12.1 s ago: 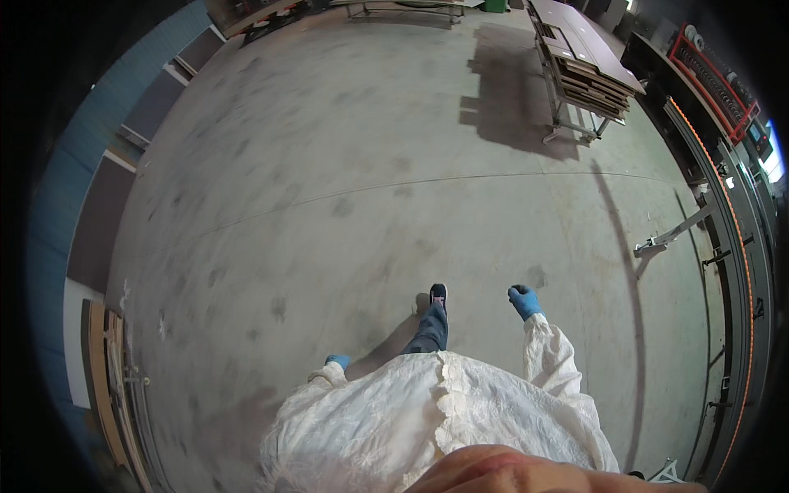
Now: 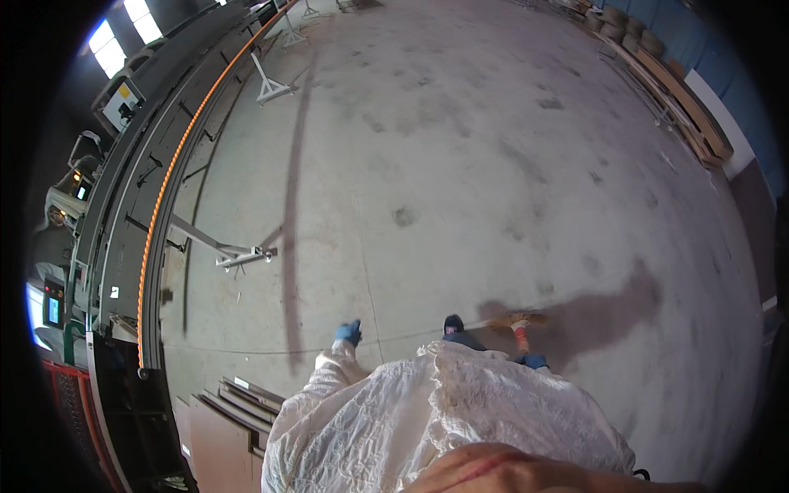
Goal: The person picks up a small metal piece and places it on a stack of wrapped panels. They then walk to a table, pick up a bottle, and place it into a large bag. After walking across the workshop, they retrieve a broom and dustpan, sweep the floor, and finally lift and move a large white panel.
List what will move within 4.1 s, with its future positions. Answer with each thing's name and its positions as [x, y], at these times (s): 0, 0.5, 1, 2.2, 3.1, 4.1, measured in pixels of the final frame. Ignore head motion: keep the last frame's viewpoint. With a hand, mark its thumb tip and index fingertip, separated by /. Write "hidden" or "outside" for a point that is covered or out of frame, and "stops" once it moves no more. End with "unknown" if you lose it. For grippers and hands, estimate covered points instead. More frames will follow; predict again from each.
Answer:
straw broom with red-banded handle: [520, 333] [479, 169] [434, 106] [398, 34] [390, 14] outside
left hand: [358, 317]/[359, 326] [339, 242]/[336, 243] [338, 92]/[337, 97] [335, 45]/[334, 48] [347, 10]/[346, 12] outside
right hand: [517, 360]/[517, 362] [480, 186]/[483, 194] [439, 111]/[440, 114] [395, 36]/[395, 39] [387, 15]/[387, 17] outside

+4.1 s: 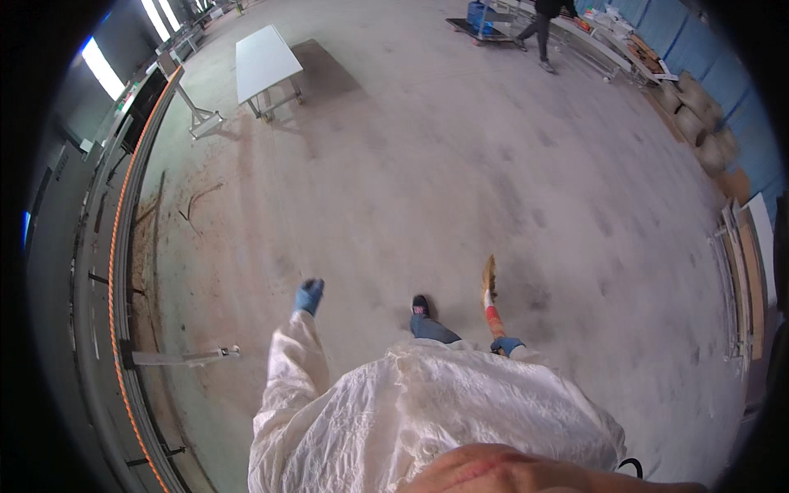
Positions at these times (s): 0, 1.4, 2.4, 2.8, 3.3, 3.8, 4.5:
straw broom with red-banded handle: [492, 311] [377, 55] [358, 13] [348, 5] outside outside outside
left hand: [320, 280]/[321, 283] [291, 95]/[293, 100] [304, 33]/[305, 35] [296, 19]/[296, 21] [304, 9]/[304, 11] [295, 7]/[296, 9] outside/[300, 2]
right hand: [494, 340]/[494, 342] [379, 61]/[380, 63] [355, 15]/[355, 16] [346, 7]/[346, 8] [342, 0]/[342, 1] outside outside

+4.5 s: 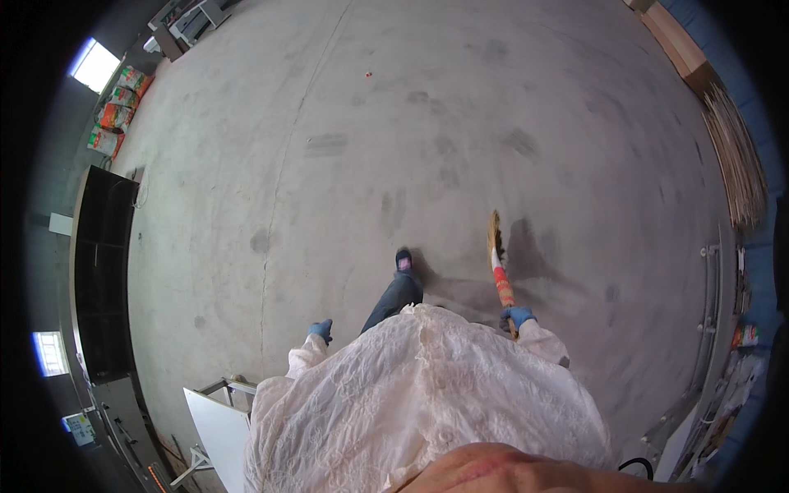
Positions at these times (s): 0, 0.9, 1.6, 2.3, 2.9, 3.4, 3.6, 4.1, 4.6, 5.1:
straw broom with red-banded handle: [499, 271] [411, 36] outside outside outside outside outside outside outside outside
left hand: [330, 317]/[327, 325] [364, 87]/[362, 95] [357, 7]/[356, 12] outside outside outside outside outside outside outside
right hand: [501, 312]/[501, 316] [454, 47]/[454, 47] outside outside outside outside outside outside outside outside

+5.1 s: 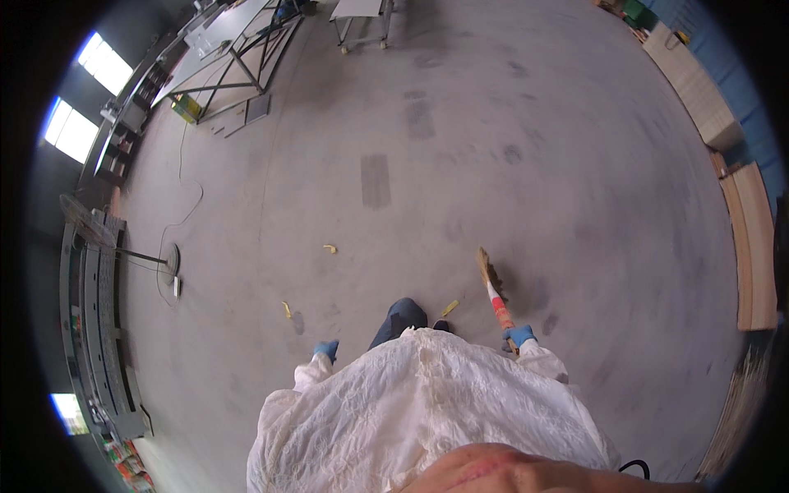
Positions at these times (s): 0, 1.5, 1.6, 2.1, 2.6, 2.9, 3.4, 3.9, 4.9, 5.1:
straw broom with red-banded handle: [497, 301] [442, 36] [442, 27] [447, 9] outside outside outside outside outside hidden
left hand: [337, 334]/[337, 342] [356, 58]/[356, 62] [365, 35]/[363, 41] [381, 7]/[379, 12] outside outside outside outside stops
right hand: [503, 336]/[507, 338] [451, 35]/[453, 39] [450, 27]/[452, 30] [450, 6]/[451, 9] outside outside outside outside outside outside

